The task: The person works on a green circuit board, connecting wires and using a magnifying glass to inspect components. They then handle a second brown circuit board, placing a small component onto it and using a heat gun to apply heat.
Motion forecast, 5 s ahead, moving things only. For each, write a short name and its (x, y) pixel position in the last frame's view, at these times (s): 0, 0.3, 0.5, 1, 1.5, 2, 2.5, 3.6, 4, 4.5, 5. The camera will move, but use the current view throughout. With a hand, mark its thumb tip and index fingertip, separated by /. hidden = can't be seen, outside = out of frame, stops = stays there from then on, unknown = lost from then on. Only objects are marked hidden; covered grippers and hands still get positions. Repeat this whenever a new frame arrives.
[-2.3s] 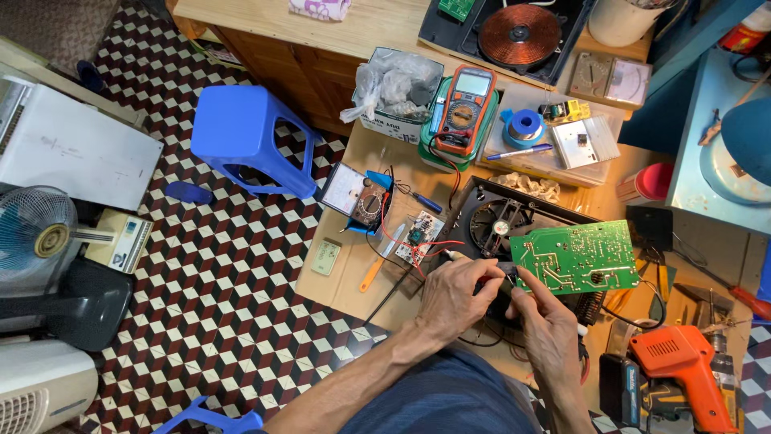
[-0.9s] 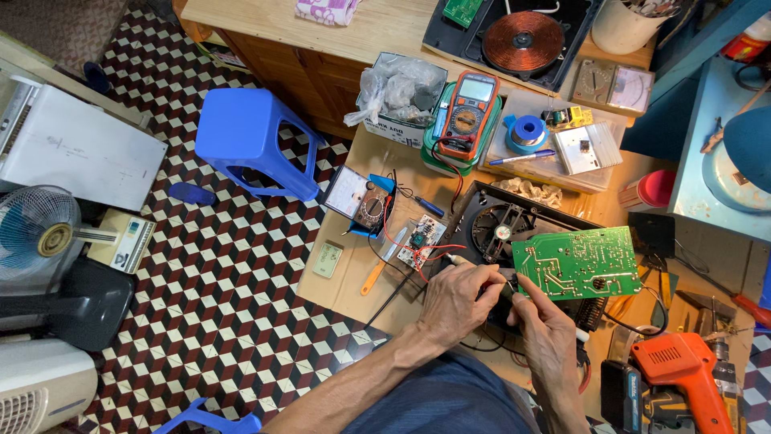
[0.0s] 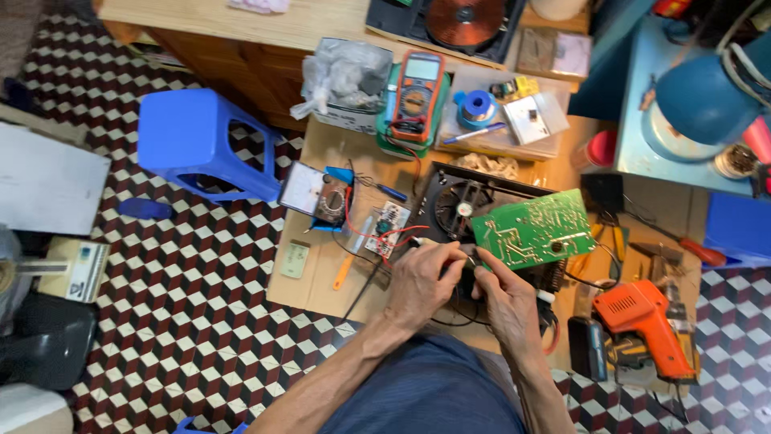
cream test probe with red lead: (434, 245) (440, 242) (436, 240) (430, 239) (450, 239) (445, 245) (445, 245) (438, 240) (434, 239) (434, 240) (444, 236)
cream test probe with black lead: (541, 294) (536, 287) (530, 285) (529, 283) (535, 285) (540, 287) (546, 289) (543, 287) (539, 286) (534, 284) hidden
small black electronic component: (469, 253) (469, 252) (464, 250) (462, 244) (494, 257) (489, 255) (485, 256) (475, 253) (468, 256) (466, 260) (478, 254)
left hand: (463, 265)/(462, 252) (465, 261)/(464, 250) (456, 261)/(456, 250) (453, 253)/(451, 245) (476, 263)/(478, 251) (471, 259)/(472, 255) (469, 261)/(472, 254) (460, 256)/(462, 246) (453, 259)/(457, 250) (451, 263)/(455, 252) (465, 258)/(467, 249)
right hand: (484, 270)/(482, 250) (481, 268)/(479, 249) (475, 268)/(473, 250) (485, 266)/(479, 250) (502, 259)/(500, 266) (500, 260)/(492, 261) (493, 260)/(485, 265) (507, 249)/(487, 239) (480, 257)/(469, 246) (474, 259)/(468, 250) (486, 255)/(478, 249)

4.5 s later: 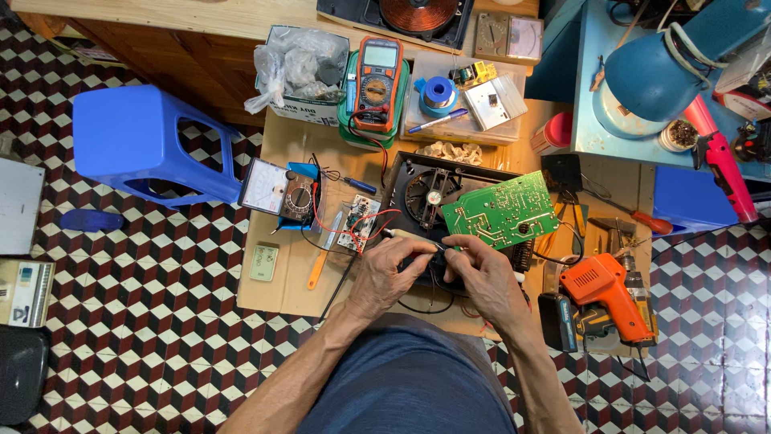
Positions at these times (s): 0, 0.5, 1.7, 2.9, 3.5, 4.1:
cream test probe with red lead: (407, 236) (417, 231) (404, 244) (422, 243) (420, 241) (413, 240)
cream test probe with black lead: (517, 275) hidden hidden (531, 282) (530, 282) (525, 279)
small black electronic component: (443, 256) (455, 247) (446, 258) (467, 251) (465, 251) (456, 247)
left hand: (428, 260)/(431, 248) (442, 253)/(443, 243) (432, 261)/(433, 253) (449, 261)/(449, 248) (447, 262)/(448, 250) (443, 255)/(441, 248)
right hand: (451, 254)/(444, 244) (463, 247)/(454, 241) (473, 249)/(463, 249) (473, 254)/(471, 254) (469, 255)/(466, 254) (474, 263)/(465, 244)

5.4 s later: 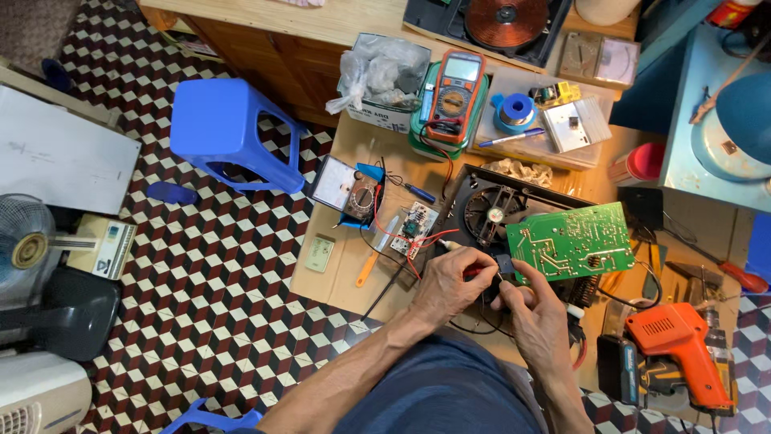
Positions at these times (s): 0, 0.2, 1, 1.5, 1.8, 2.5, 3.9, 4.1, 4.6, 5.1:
cream test probe with red lead: (459, 250) (456, 252) (461, 253) (470, 253) (473, 256) (478, 258) (472, 255) (472, 254) (476, 256) (467, 260)
cream test probe with black lead: (570, 309) (571, 313) (575, 315) (589, 314) (590, 315) (594, 318) (582, 312) (582, 311) (583, 314) (581, 320)
small black electronic component: (505, 264) (505, 265) (506, 268) (512, 274) (515, 281) stops
left hand: (495, 269)/(490, 263) (492, 272)/(486, 267) (495, 275)/(490, 269) (501, 280)/(500, 272) (503, 284)/(502, 276) (503, 281)/(505, 271) (496, 277)/(497, 267) (498, 278)/(499, 268) (503, 281)/(504, 272) (500, 283)/(499, 278)
right hand: (506, 286)/(510, 264) (503, 288)/(509, 265) (507, 290)/(511, 268) (531, 274)/(521, 271) (526, 276)/(521, 276) (530, 277)/(529, 276) (512, 282)/(512, 267) (512, 283)/(512, 268) stops

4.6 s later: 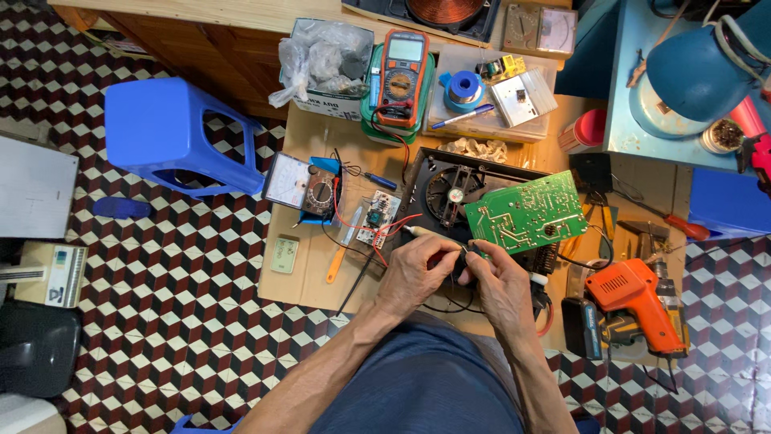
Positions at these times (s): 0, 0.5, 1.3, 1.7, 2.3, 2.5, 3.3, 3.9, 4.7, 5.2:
cream test probe with black lead: (534, 277) (532, 283) (533, 285) (540, 282) (534, 283) (537, 284) (548, 284) (544, 284) (534, 281) (534, 280)
right hand: (473, 257)/(471, 244) (471, 259)/(469, 246) (481, 262)/(471, 250) (487, 257)/(477, 245) (476, 260)/(470, 246) (478, 258)/(472, 244) (487, 258)/(482, 242) (481, 261)/(474, 242) (466, 271)/(471, 245) (465, 270)/(465, 249)

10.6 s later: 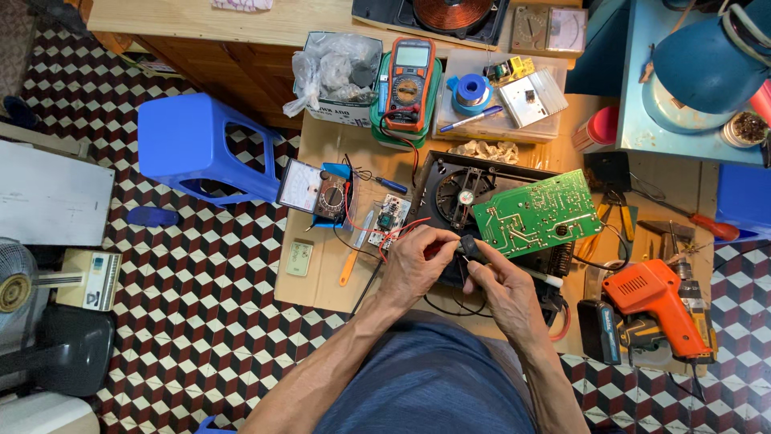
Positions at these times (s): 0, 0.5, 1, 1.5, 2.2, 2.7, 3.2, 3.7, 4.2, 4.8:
small black electronic component: (469, 247) (467, 247) (468, 250) (469, 251) (469, 255) (469, 259) stops
left hand: (454, 245)/(454, 236) (454, 243)/(452, 237) (454, 247)/(453, 240) (456, 249)/(455, 242) (454, 253)/(453, 248) (460, 257)/(458, 249) stops
right hand: (473, 266)/(468, 241) (472, 267)/(468, 242) (473, 270)/(468, 245) (474, 271)/(470, 246) (474, 277)/(469, 251) (476, 277)/(467, 255) (478, 274)/(468, 260) stops

